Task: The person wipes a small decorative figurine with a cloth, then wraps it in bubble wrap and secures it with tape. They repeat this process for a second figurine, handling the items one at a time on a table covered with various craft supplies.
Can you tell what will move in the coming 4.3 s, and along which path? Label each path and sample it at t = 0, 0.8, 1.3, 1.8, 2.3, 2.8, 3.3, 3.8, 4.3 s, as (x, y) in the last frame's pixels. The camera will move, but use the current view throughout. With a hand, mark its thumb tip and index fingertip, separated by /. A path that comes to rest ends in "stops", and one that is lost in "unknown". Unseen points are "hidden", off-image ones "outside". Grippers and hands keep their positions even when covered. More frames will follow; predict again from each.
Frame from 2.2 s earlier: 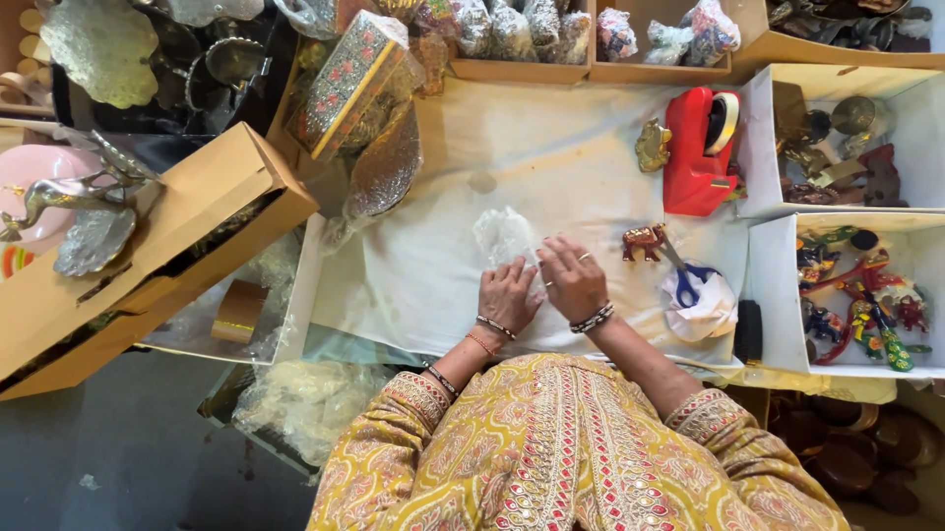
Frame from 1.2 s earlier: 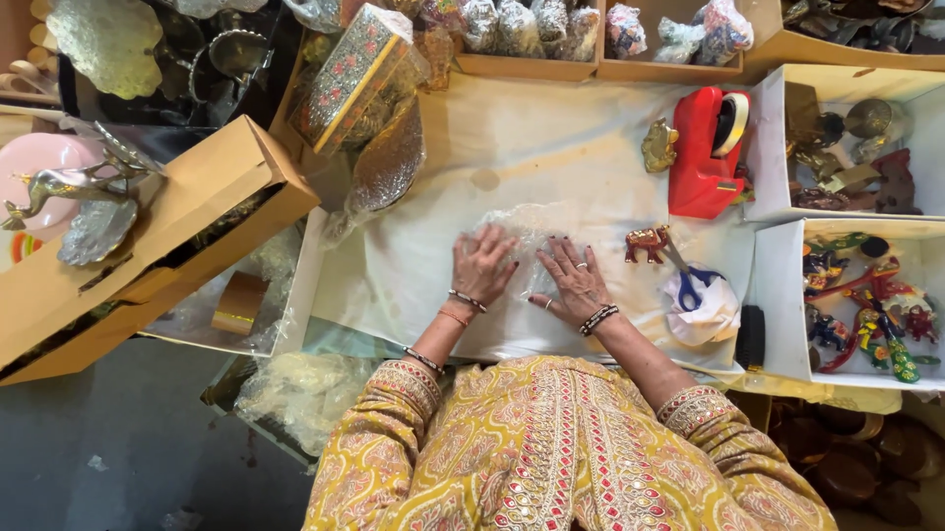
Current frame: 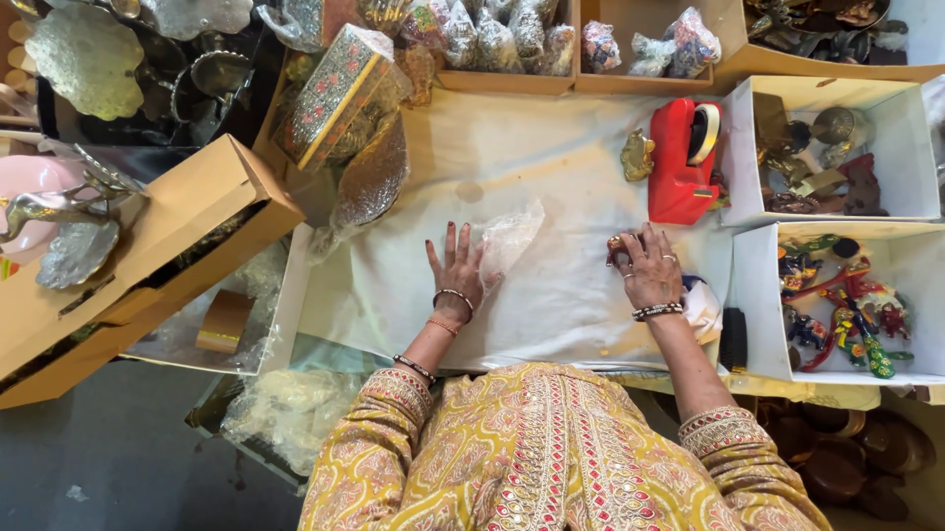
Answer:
clear bubble wrap sheet: (505, 243) (506, 248) (508, 249) (510, 246) (509, 246) (511, 247) (517, 245) (525, 257) (537, 251)
red and gold elephant figurine: (619, 248) (623, 265) (530, 255) (521, 263) (522, 261) (527, 261) stops
left hand: (499, 273)/(484, 239) (525, 289)/(538, 278) (533, 305)/(544, 296) (528, 323)/(536, 311) (522, 323)/(538, 303) (519, 294)/(522, 290) (520, 256)/(518, 254) (519, 243)/(521, 240) (523, 247)/(527, 241)
right hand: (622, 266)/(624, 233) (618, 268)/(635, 253) (529, 262)/(535, 239) (524, 265)/(523, 247) (529, 260)/(525, 243) (543, 267)/(532, 247) (536, 260)/(534, 246) (531, 261)/(534, 248) (530, 268)/(545, 235)

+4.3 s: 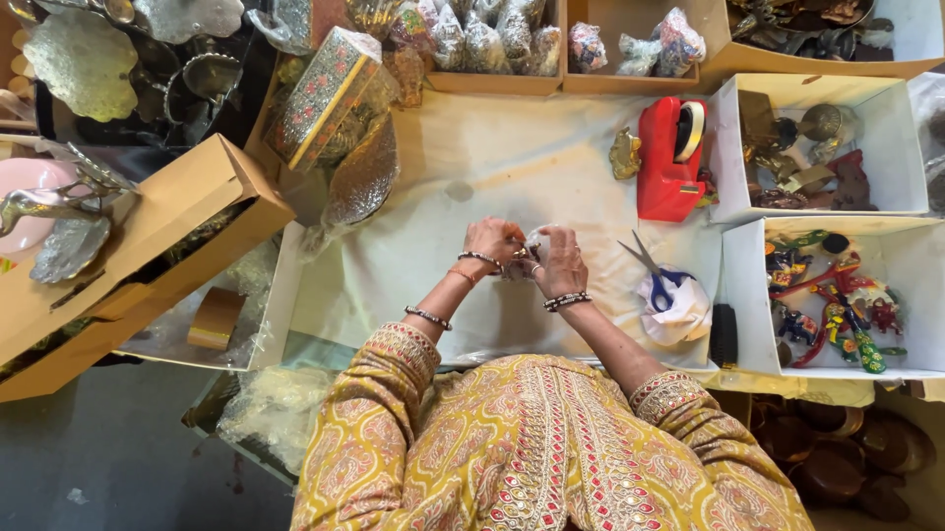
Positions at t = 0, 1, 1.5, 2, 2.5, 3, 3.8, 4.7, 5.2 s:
left hand: (518, 244)/(522, 238) (514, 277)/(524, 267) (521, 274)/(523, 263) (517, 279)/(523, 263) (516, 275)/(521, 259) (502, 268)/(490, 241) (496, 299)/(519, 272) (528, 268)/(500, 232) (526, 277)/(516, 250)
right hand: (525, 264)/(539, 231) (535, 271)/(532, 265) (580, 250)/(577, 262) (538, 272)/(529, 258) (535, 275)/(531, 259) (530, 273)/(528, 262) (530, 266)/(518, 258) (531, 270)/(523, 257) (561, 240)/(559, 236)

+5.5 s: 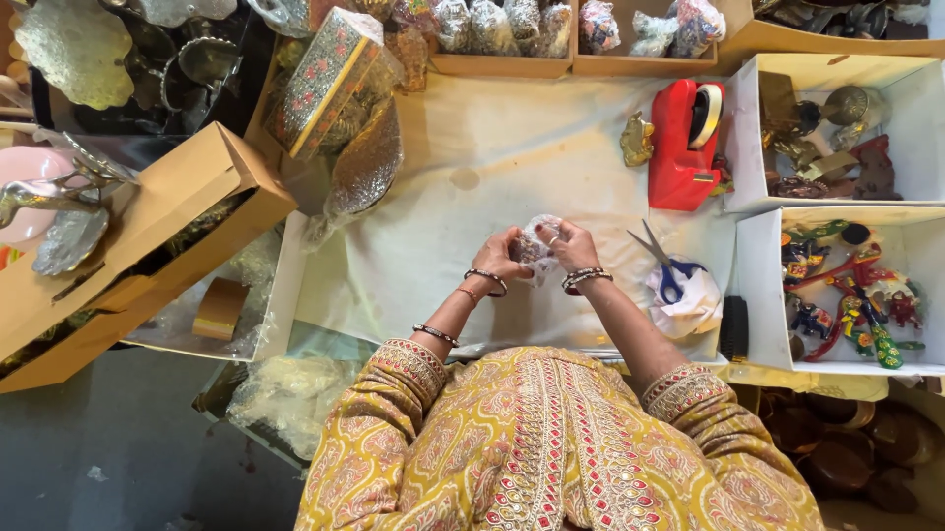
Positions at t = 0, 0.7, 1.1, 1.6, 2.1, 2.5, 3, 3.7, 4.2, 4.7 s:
clear bubble wrap sheet: (539, 242) (526, 249) (535, 253) (528, 250) (530, 249) (531, 250) (533, 248) (533, 261) stops
left hand: (532, 272)/(524, 244) (533, 265)/(528, 242) (531, 263)/(528, 242) (524, 257)/(529, 247) (526, 261)/(528, 257) (525, 257)/(522, 250) (527, 263)/(528, 260) (526, 274)/(531, 265) (525, 265)/(531, 252) (527, 268)/(525, 263)
right hand: (542, 226)/(541, 222) (534, 257)/(528, 252) (575, 264)/(574, 242) (542, 254)/(544, 250) (538, 266)/(539, 259) (534, 260)/(532, 255) (539, 265)/(536, 261) (542, 269)/(530, 246) (542, 273)/(539, 250) (536, 274)/(539, 250)

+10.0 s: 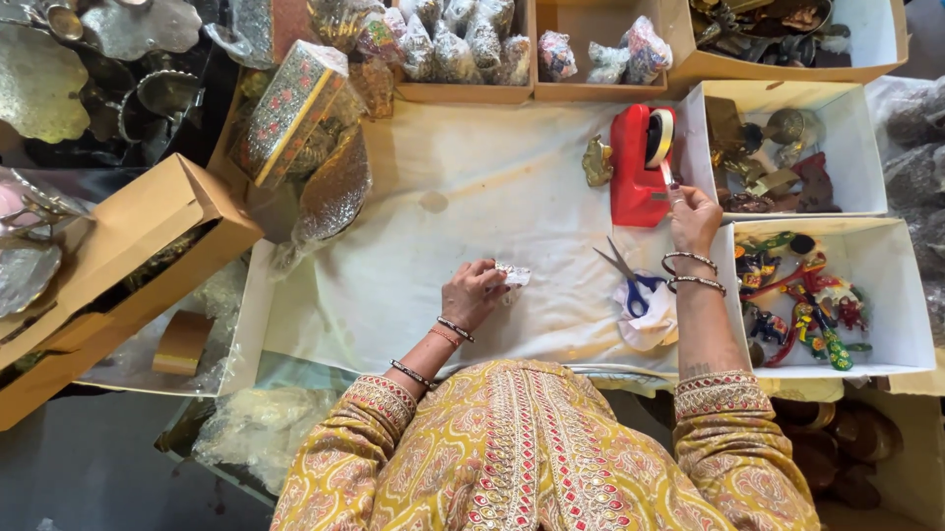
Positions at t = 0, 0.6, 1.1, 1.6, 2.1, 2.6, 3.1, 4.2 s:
strip of clear tape: (667, 176) (667, 224) (515, 276) (514, 278) (515, 276) (520, 282) (518, 285) hidden
right hand: (673, 184)/(673, 193) (666, 217)/(664, 223) (521, 275)/(518, 280) (513, 275)/(519, 288) (514, 277)/(517, 290) (514, 279)/(522, 301) (521, 294)/(529, 297) (549, 283)/(549, 287)

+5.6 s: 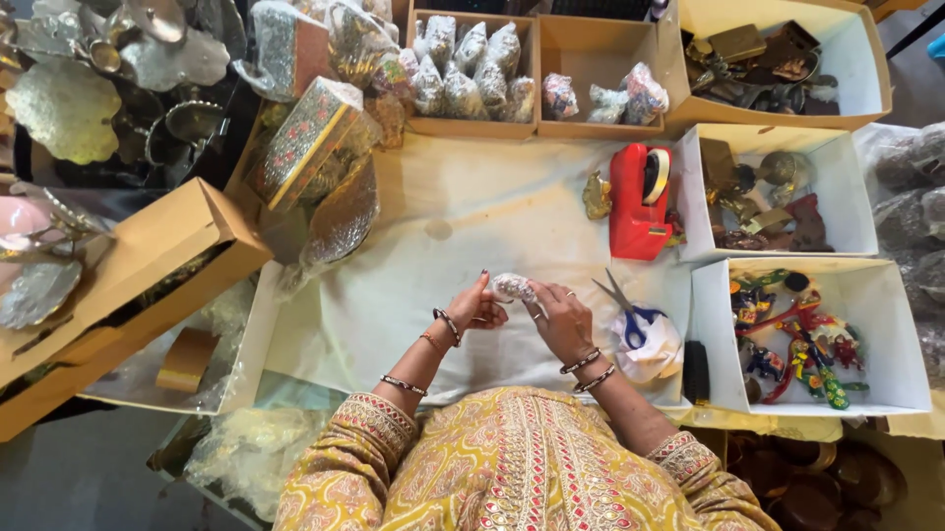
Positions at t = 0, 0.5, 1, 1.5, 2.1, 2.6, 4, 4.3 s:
clear bubble wrap sheet: (512, 286) (588, 139) (589, 107) stops
left hand: (486, 272)/(505, 303) (477, 273)/(459, 236) (479, 271)/(461, 236) (487, 268)/(469, 232) (480, 276)/(464, 243) (473, 287)/(456, 256) (477, 312)/(459, 282) (476, 313)/(458, 284)
right hand: (528, 303)/(530, 282) (591, 152)/(602, 142) (531, 173)/(536, 185) (526, 329)/(539, 337) (555, 340)/(558, 339) (771, 296)/(771, 298) (594, 287)/(597, 270) (708, 275)/(703, 270)

